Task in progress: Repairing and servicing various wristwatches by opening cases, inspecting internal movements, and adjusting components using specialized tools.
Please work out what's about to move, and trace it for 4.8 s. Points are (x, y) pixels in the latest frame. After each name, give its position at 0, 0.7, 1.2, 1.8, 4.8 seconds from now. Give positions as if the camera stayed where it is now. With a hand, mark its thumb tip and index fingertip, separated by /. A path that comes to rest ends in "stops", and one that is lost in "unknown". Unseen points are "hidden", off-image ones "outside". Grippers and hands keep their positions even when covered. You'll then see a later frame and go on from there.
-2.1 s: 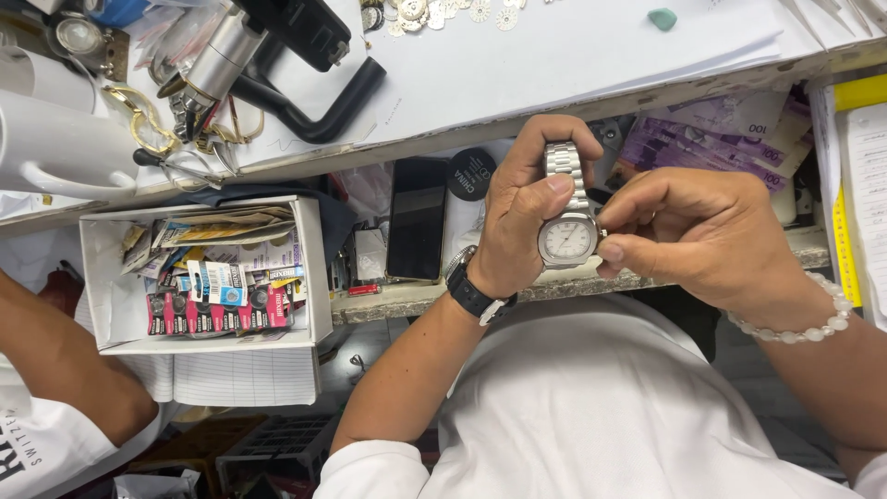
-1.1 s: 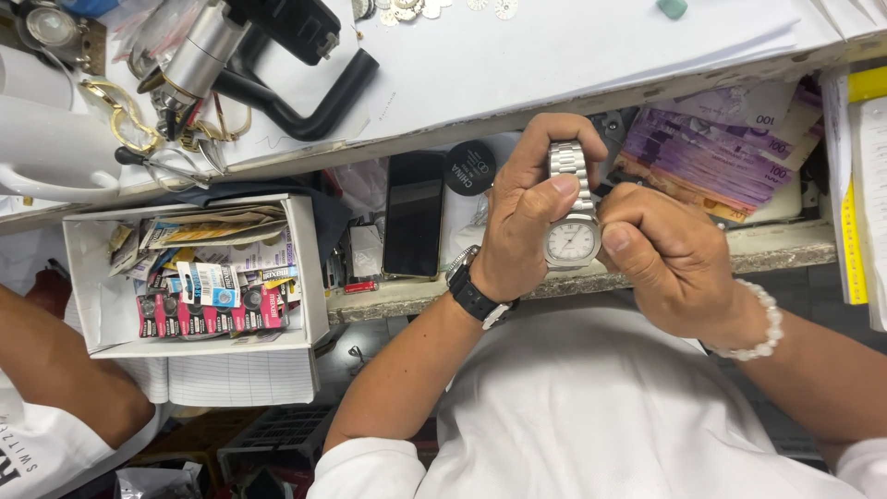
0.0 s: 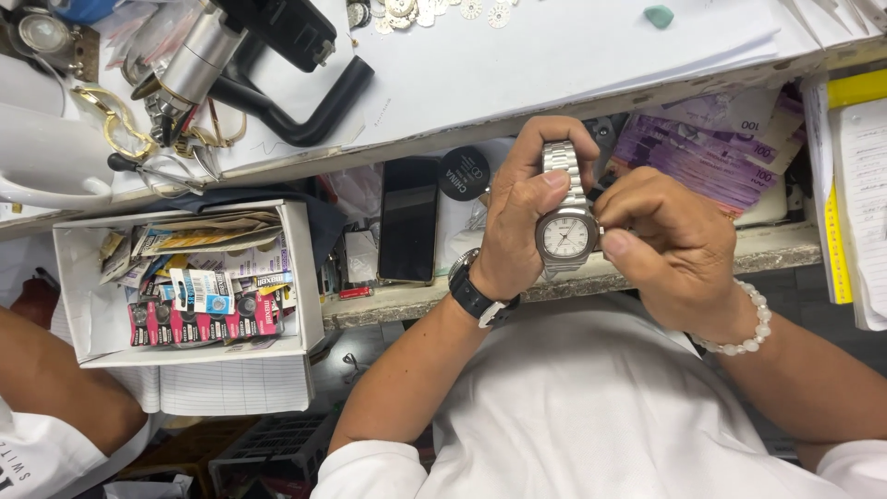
steel watch with white dial: (565, 237) (569, 240) (573, 230) (536, 242) outside
left hand: (561, 180)/(590, 156) (563, 182)/(589, 163) (558, 169)/(582, 155) (437, 133)/(537, 143) outside
right hand: (610, 230)/(605, 229) (609, 229)/(603, 244) (616, 210)/(608, 228) (575, 239)/(551, 211) unknown

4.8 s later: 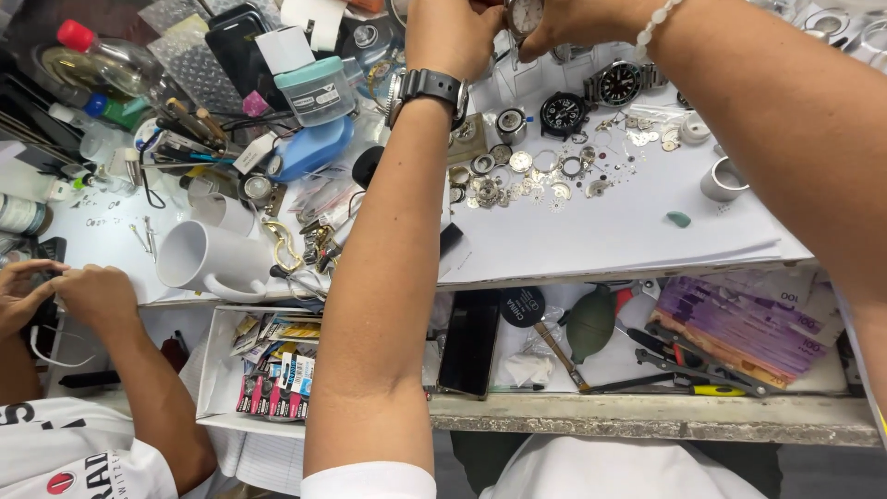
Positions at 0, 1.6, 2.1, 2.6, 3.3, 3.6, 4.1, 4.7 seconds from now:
steel watch with turquoise dial: hidden hidden (591, 13) (575, 19) outside (598, 101) (592, 184) (592, 199)
left hand: (500, 13)/(492, 17) (474, 15)/(455, 11) (563, 13)/outside (581, 51)/outside (602, 30)/outside (612, 145)/(570, 36) (603, 223)/(575, 134) (607, 238)/(576, 147)

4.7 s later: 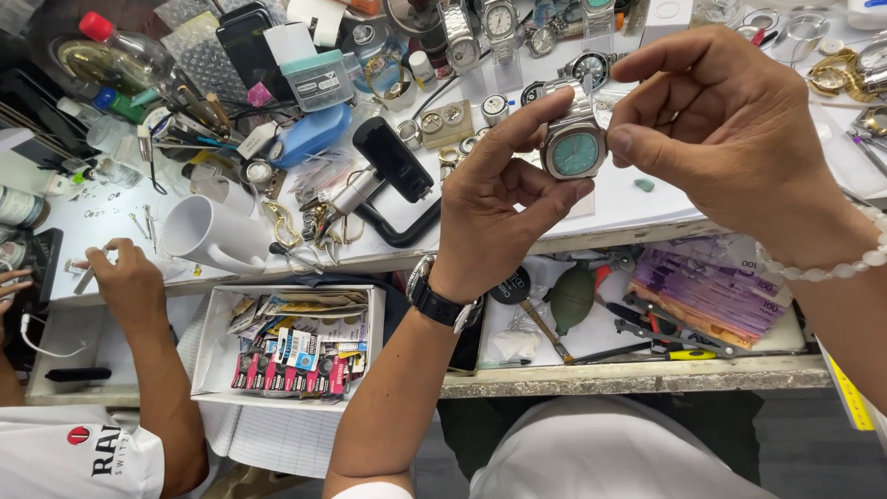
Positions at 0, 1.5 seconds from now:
steel watch with turquoise dial: (574, 152) (583, 247)
left hand: (588, 192)/(559, 103) (593, 273)/(569, 206)
right hand: (608, 140)/(622, 77) (619, 242)/(619, 215)

